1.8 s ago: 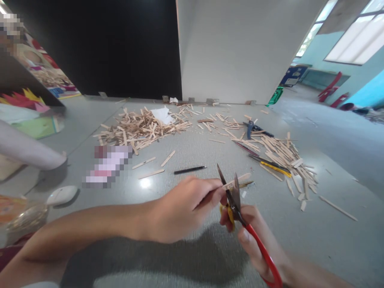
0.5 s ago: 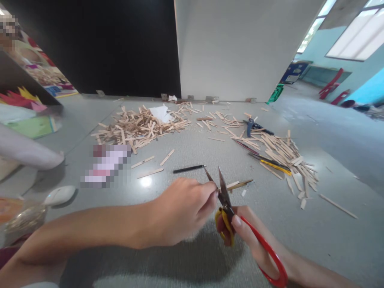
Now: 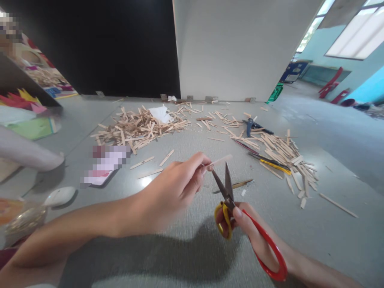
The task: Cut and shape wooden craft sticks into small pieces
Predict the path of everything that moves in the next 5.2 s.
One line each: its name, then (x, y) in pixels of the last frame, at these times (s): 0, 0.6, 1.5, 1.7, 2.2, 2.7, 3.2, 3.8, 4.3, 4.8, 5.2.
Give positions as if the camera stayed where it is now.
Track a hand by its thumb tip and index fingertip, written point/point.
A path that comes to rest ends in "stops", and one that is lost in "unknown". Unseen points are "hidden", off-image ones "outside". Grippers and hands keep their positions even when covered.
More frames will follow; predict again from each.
scissors with red and yellow handles: (233, 208) (232, 206) (231, 208) (231, 208) (233, 207) (233, 207) (251, 201) (253, 203) (250, 204) (248, 205) (249, 202)
marked wooden craft stick: (218, 161) (222, 170) (223, 187) (224, 186) (222, 177) (221, 170) (225, 185) (227, 200) (225, 201) (224, 204) (221, 175)
left hand: (204, 169)/(207, 178) (217, 178)/(211, 189) (210, 180)/(196, 199) (211, 180)/(199, 200) (209, 164)/(209, 178) (211, 166)/(206, 178) (211, 176)/(204, 189) (220, 194)/(220, 203) (221, 190)/(210, 203) (217, 198)/(214, 209) (218, 181)/(212, 187)
right hand: (231, 206)/(220, 229) (229, 203)/(220, 228) (230, 204)/(220, 229) (229, 204)/(220, 228) (230, 206)/(220, 230) (229, 206)/(221, 229) (236, 195)/(231, 218) (231, 194)/(232, 215) (230, 195)/(233, 215) (226, 195)/(235, 216) (232, 196)/(233, 217)

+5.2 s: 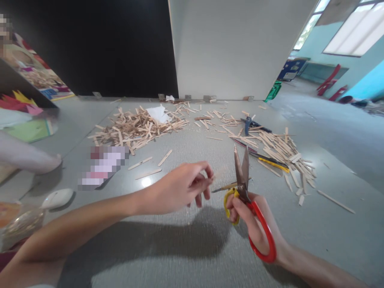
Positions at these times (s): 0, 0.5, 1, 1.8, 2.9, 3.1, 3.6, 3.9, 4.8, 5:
scissors with red and yellow handles: (246, 200) (236, 206) (235, 205) (259, 168) stops
marked wooden craft stick: (218, 174) (216, 160) (222, 164) (203, 181) (187, 166) (191, 165) (193, 163) stops
slim yellow-brown craft knife: (229, 186) (229, 186) (229, 186) (230, 186) (209, 182) (208, 181) (209, 178) stops
left hand: (215, 180)/(210, 186) (215, 174)/(212, 167) (217, 178)/(215, 165) (204, 170)/(198, 169) (194, 169)/(192, 159) (196, 173)/(195, 169) (196, 171)/(195, 170) (194, 171)/(194, 166) (193, 172)/(188, 181) (193, 171)/(187, 182)
right hand: (229, 194)/(231, 216) (227, 209)/(222, 223) (228, 206)/(220, 216) (240, 187)/(236, 184) (213, 186)/(201, 176) (213, 186)/(202, 178) (213, 184)/(203, 176) stops

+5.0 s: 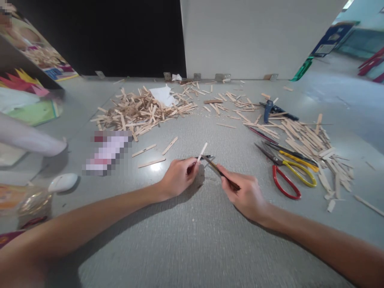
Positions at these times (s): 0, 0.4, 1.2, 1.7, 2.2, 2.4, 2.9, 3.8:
left hand: (200, 163)/(193, 174) (200, 163)/(195, 174) (197, 164)/(197, 173) (197, 166)/(198, 172) (198, 167)/(198, 174) (197, 165)/(197, 172) (198, 161)/(199, 168) (203, 161)/(204, 168)

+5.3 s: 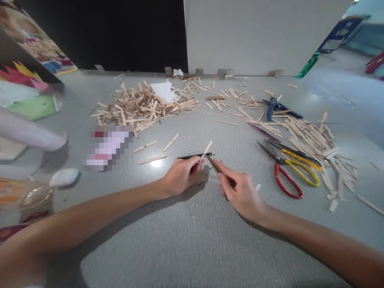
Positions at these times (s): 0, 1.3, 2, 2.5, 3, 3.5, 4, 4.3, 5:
marked wooden craft stick: (206, 150) (209, 152) (209, 153) (210, 154) (210, 154) (210, 154) (212, 152) (216, 159) (206, 148)
slim yellow-brown craft knife: (221, 171) (221, 171) (221, 172) (223, 169) (222, 172) (218, 177) (224, 172) (229, 172) (250, 161)
right hand: (218, 175)/(209, 162) (218, 173)/(210, 161) (218, 175)/(208, 163) (217, 173)/(205, 166) (220, 174)/(209, 163) (217, 179)/(209, 164) (219, 173)/(212, 161) (226, 173)/(217, 167) (251, 154)/(254, 159)

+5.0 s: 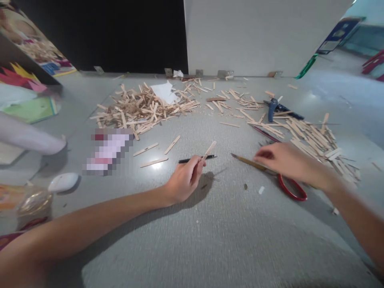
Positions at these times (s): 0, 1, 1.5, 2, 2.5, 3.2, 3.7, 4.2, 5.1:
marked wooden craft stick: (209, 150) (203, 147) (206, 149) (207, 149) (207, 150) (208, 151) (208, 151) (214, 156) (215, 157)
pink and black utility knife: (264, 134) (225, 167) (223, 170) (224, 169) (224, 171) stops
right hand: (254, 156)/(257, 161) (230, 179)/(215, 164) (229, 180)/(213, 164) (228, 179)/(213, 165) (230, 182)/(214, 166) (231, 182)/(215, 165) (226, 183)/(212, 170) (219, 184)/(224, 192) (220, 181)/(222, 186)

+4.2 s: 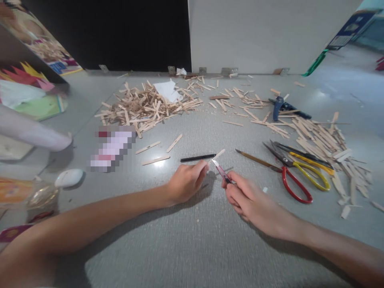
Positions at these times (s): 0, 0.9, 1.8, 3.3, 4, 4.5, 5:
marked wooden craft stick: (217, 156) (218, 156) (217, 156) (220, 161) (209, 150) (217, 170) (217, 160)
pink and black utility knife: (224, 174) (226, 172) (226, 173) (222, 176) (233, 193) (241, 187) (241, 187)
left hand: (205, 166)/(205, 176) (205, 167)/(205, 175) (206, 166)/(205, 175) (205, 168)/(205, 176) (205, 157)/(205, 166) (213, 164)/(207, 168) (213, 138)/(203, 141)
right hand: (221, 184)/(226, 193) (222, 181)/(224, 186) (227, 183)/(222, 187) (218, 183)/(229, 192) (232, 197)/(238, 206) (293, 170)/(292, 173) unknown

